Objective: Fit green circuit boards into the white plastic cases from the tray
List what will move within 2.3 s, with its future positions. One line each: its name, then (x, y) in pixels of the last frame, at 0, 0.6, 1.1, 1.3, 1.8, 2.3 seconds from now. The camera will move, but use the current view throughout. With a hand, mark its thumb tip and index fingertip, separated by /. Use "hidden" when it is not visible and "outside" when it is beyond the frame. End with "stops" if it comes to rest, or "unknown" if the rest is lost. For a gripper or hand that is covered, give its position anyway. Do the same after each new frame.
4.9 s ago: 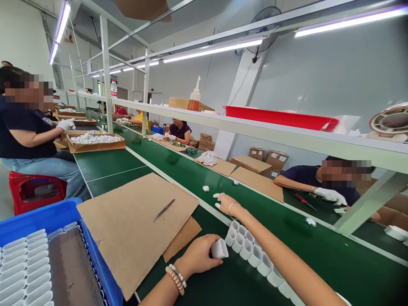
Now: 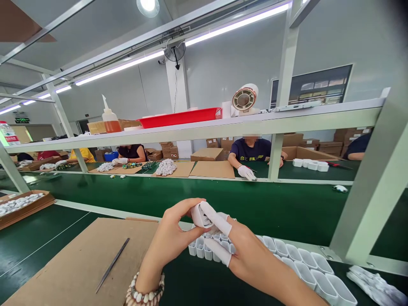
white plastic case: (201, 216) (199, 216) (199, 214) (199, 214) (197, 226) (201, 237)
green circuit board with white padding: (206, 217) (204, 215) (203, 213) (203, 212) (201, 226) (206, 238)
left hand: (206, 225)/(206, 203) (192, 220)/(204, 202) (191, 218)/(205, 203) (193, 219)/(204, 201) (203, 239)/(205, 212) (206, 256)/(213, 224)
right hand: (216, 241)/(202, 220) (218, 240)/(206, 234) (206, 249)/(206, 245) (207, 248)/(203, 222) (211, 251)/(198, 239) (209, 255)/(198, 224)

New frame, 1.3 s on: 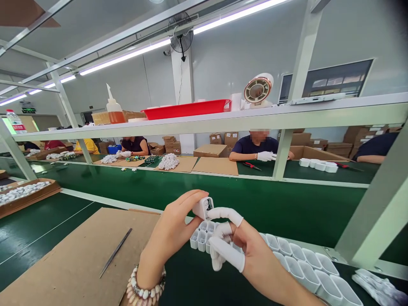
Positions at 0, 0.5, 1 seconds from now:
white plastic case: (203, 208) (201, 220) (206, 232)
green circuit board with white padding: (208, 207) (206, 221) (211, 233)
left hand: (197, 213)/(209, 196) (207, 234)/(210, 206) (210, 251)/(218, 219)
right hand: (212, 243)/(208, 216) (216, 246)/(202, 233) (213, 250)/(203, 218)

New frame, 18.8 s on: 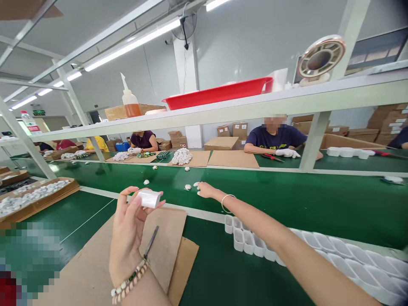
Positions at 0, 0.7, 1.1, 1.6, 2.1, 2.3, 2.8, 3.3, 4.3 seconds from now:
white plastic case: (149, 199) hidden hidden hidden hidden hidden hidden hidden (307, 206)
green circuit board with white padding: (188, 187) (217, 185) (334, 229) (339, 240) (341, 239) (326, 239) (330, 238) (351, 252) (273, 199)
left hand: (142, 193)/(138, 190) (215, 217)/(203, 178) (273, 237)/(296, 203) (286, 243)/(319, 210) (284, 242)/(316, 210) (287, 244)/(318, 214) (294, 246)/(320, 214) (325, 264)/(345, 226) (237, 219)/(234, 194)
right hand: (192, 192)/(192, 189) (215, 194)/(213, 184) (324, 247)/(312, 212) (334, 252)/(318, 217) (336, 253)/(320, 214) (330, 251)/(304, 223) (340, 251)/(309, 220) (359, 257)/(282, 192) (265, 203)/(259, 198)

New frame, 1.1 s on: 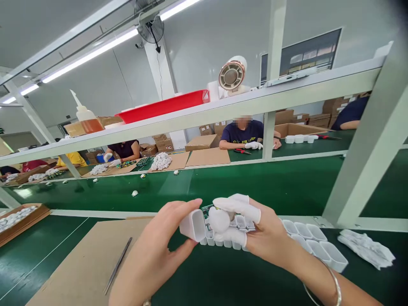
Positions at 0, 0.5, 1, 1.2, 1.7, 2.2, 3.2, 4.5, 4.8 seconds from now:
white plastic case: (193, 225) (212, 228) (216, 226) (218, 225) (220, 224) (243, 232) (214, 202) (215, 210) hidden
green circuit board with white padding: (217, 219) (219, 227) (219, 226) (218, 227) (216, 227) (227, 234) (219, 195) hidden hidden
white plastic case: (195, 222) (195, 222) (195, 222) (195, 222) (195, 222) (195, 222) (195, 222) (167, 210) (182, 220)
green circuit board with white padding: (135, 193) (135, 193) (135, 193) (135, 193) (135, 193) (135, 193) (135, 193) (166, 212) hidden
left hand: (189, 233)/(199, 203) (195, 236)/(210, 206) (197, 235)/(212, 206) (199, 236)/(214, 209) (204, 236)/(214, 209) (218, 246)/(223, 216) (190, 219)/(189, 196) (165, 221)/(168, 201) (179, 232)/(184, 210)
right hand: (219, 233)/(211, 207) (223, 236)/(215, 211) (224, 236)/(214, 208) (224, 235)/(212, 216) (230, 234)/(208, 215) (229, 237)/(206, 192) (215, 200)/(213, 195) (180, 198)/(180, 196) (205, 218)/(198, 201)

